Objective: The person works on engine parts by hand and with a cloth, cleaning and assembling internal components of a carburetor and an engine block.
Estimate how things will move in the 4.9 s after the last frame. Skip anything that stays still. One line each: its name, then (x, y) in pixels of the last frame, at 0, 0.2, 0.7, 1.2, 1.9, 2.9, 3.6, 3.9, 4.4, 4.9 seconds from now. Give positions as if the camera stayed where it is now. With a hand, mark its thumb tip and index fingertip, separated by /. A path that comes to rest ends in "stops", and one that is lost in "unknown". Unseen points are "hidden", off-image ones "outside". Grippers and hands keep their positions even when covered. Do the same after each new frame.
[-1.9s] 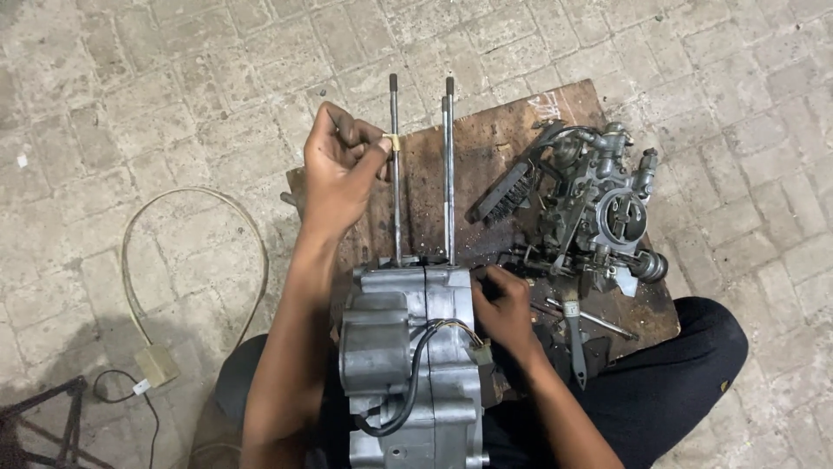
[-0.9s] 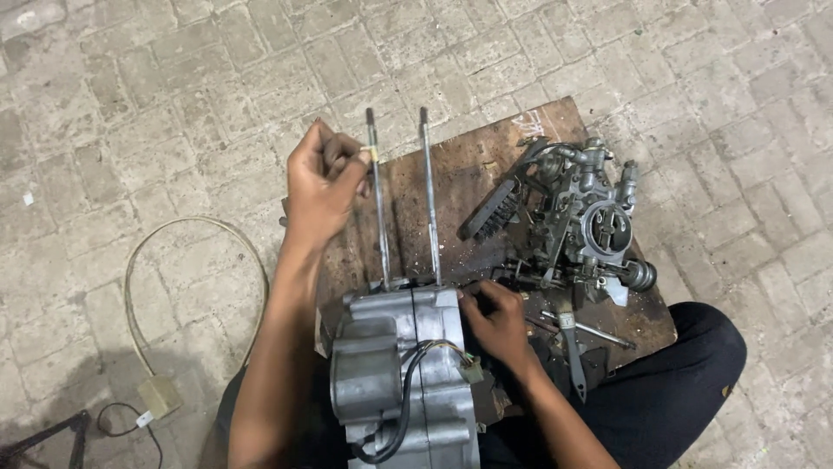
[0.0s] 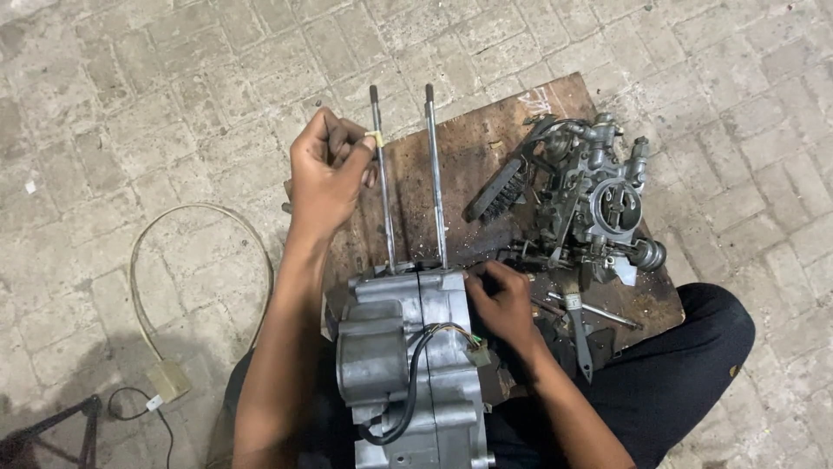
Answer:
silver engine crankcase with long studs: (410, 360) (409, 365) (412, 364) (412, 367) (401, 361) (399, 364) (395, 365) (390, 367) (385, 369) (381, 372)
small yellow sandpaper piece: (375, 138) (368, 153) (378, 197) (374, 166) (395, 189) (394, 223) (376, 159) (361, 174) (351, 183) (345, 175)
left hand: (369, 147)/(342, 158) (362, 158)/(333, 174) (367, 199)/(346, 210) (363, 177)/(338, 192) (386, 194)/(372, 190) (379, 231)/(364, 225) (371, 168)/(343, 185) (354, 178)/(327, 200) (347, 184)/(312, 207) (333, 177)/(315, 177)

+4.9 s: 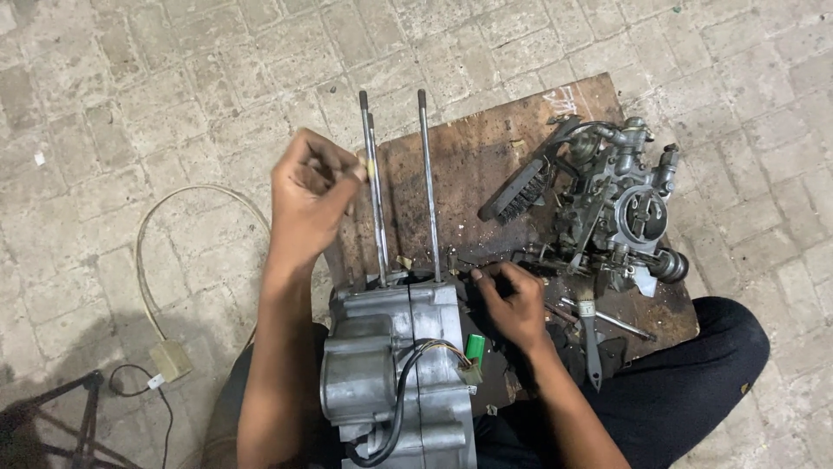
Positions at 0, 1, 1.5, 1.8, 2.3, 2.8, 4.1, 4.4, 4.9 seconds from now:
small yellow sandpaper piece: (370, 168) (376, 210) (377, 209) (372, 182) (378, 188) (374, 198) (368, 190) stops
left hand: (357, 169)/(339, 169) (360, 213)/(341, 180) (364, 211)/(347, 171) (360, 188)/(341, 153) (369, 192)/(361, 161) (363, 200)/(345, 161) (358, 190)/(335, 149) (357, 197)/(340, 154) (345, 184)/(353, 159)
right hand: (477, 276)/(484, 287) (475, 276)/(481, 285) (476, 275)/(481, 284) (475, 273)/(479, 282) (474, 272)/(482, 283) (475, 275)/(481, 285) (424, 238)/(438, 245) (380, 219)/(391, 193) (370, 207)/(385, 198)

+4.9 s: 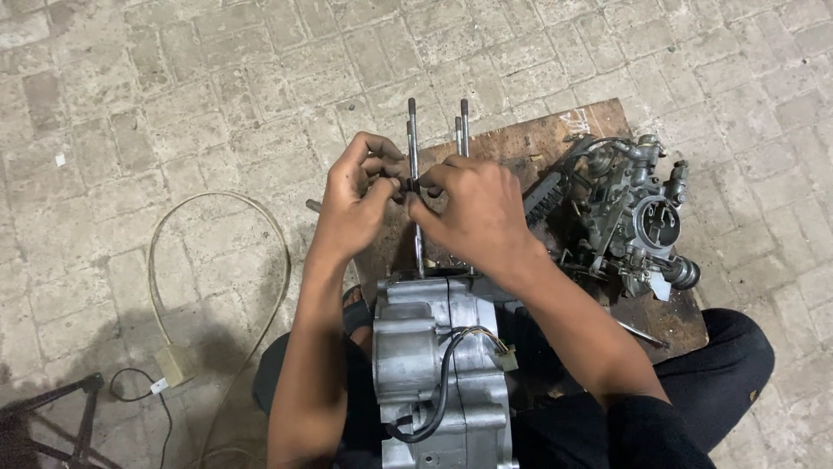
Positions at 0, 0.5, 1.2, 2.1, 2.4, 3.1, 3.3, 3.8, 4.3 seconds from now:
silver engine crankcase with long studs: (440, 361) (440, 361) (442, 365) (427, 356) (424, 355) (436, 355) (436, 354) (429, 360) (430, 358)
small yellow sandpaper piece: (411, 186) (417, 181) (424, 219) (425, 196) (425, 190) (428, 212) (426, 210) (429, 174) (425, 177)
left hand: (391, 177)/(401, 154) (392, 180)/(404, 161) (407, 151)/(429, 110) (397, 142)/(422, 102) (392, 141)/(407, 91) (390, 138)/(387, 99) (391, 138)/(383, 100) (386, 147)/(402, 90) (372, 149)/(390, 89)
right hand: (413, 199)/(425, 192) (430, 191)/(434, 193) (444, 217)/(434, 228) (444, 193)/(451, 215) (444, 182)/(442, 201) (442, 205)/(434, 213) (448, 206)/(445, 228) (454, 174)/(445, 195) (453, 180)/(449, 196)

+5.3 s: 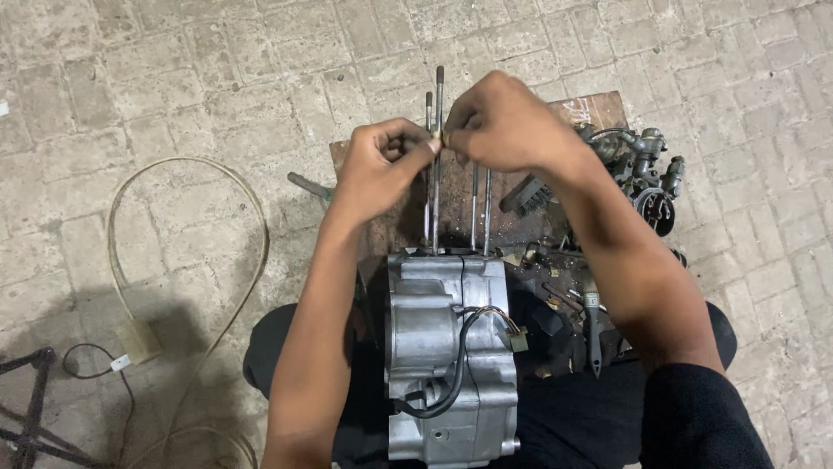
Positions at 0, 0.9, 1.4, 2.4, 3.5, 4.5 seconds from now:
silver engine crankcase with long studs: (450, 341) (450, 341) (437, 343) (460, 353) (480, 352) (454, 345)
left hand: (436, 150)/(435, 148) (439, 139)/(435, 138) (438, 130)/(418, 84) (425, 132)/(402, 123) (482, 240)/(478, 244) (425, 180)/(412, 128)
right hand: (460, 140)/(447, 144) (458, 144)/(450, 152) (462, 202)/(480, 159) (450, 203)/(458, 153) (560, 280)/(562, 290) (569, 302)/(581, 305)

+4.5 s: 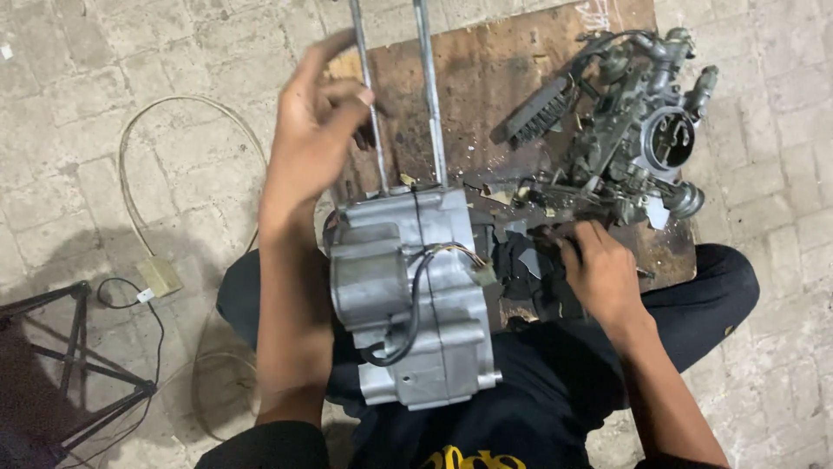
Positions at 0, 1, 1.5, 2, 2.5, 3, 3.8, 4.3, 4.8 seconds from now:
silver engine crankcase with long studs: (409, 283) (405, 283) (402, 277) (397, 273) (395, 273) (399, 269) (401, 272) (415, 279) (416, 277)
dark folded sandpaper piece: (552, 236) (370, 108) (363, 131) (356, 154) (358, 73) (360, 103) (363, 149) (411, 14) (397, 43)
left hand: (373, 95)/(358, 30) (315, 65)/(340, 20) (307, 58)/(344, 24) (295, 43)/(347, 16) (299, 45)/(347, 19) (310, 43)/(351, 10) (307, 46)/(351, 25) (389, 101)/(378, 97) (362, 33)/(363, 107)
right hand: (565, 242)/(577, 246) (391, 98)/(365, 109) (383, 91)/(375, 103) (387, 131)/(351, 149) (360, 54)/(360, 74) (407, 64)/(412, 86) (376, 139)/(356, 154) (428, 18)/(417, 10) (414, 41)/(396, 39)

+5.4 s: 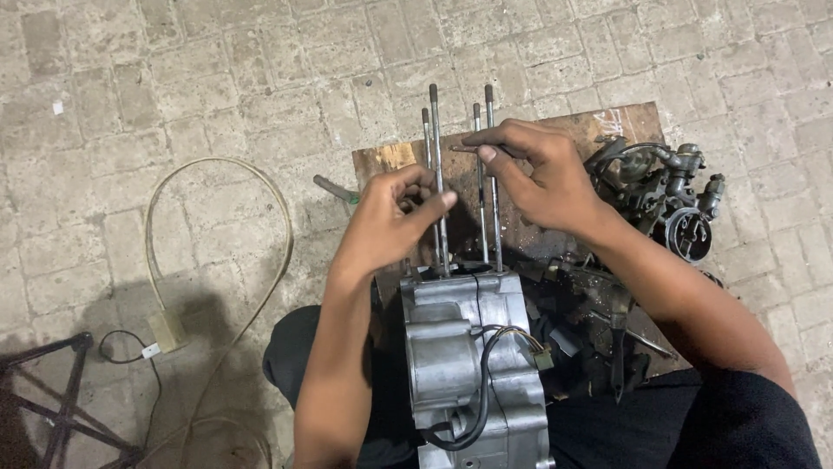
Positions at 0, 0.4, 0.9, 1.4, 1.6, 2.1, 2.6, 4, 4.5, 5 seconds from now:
dark folded sandpaper piece: (463, 149) (466, 147) (434, 231) (435, 207) (435, 207) (428, 239) (435, 185) hidden (429, 226) (470, 203)
left hand: (453, 203)/(447, 204) (460, 172)/(432, 224) (456, 274)/(451, 246) (443, 219)/(437, 229) (434, 221)/(436, 221) (451, 269)/(433, 215) (462, 276)/(413, 164) (445, 281)/(430, 158) (444, 279)/(427, 163) (449, 241)/(427, 175)
right hand: (483, 146)/(465, 144) (485, 142)/(466, 139) (451, 238)/(444, 238) (443, 221)/(451, 221) (451, 209)/(453, 212) (441, 249)/(445, 246) (436, 193)/(435, 196) (441, 214)/(413, 224) (456, 211)/(426, 229) (482, 209)/(475, 206)

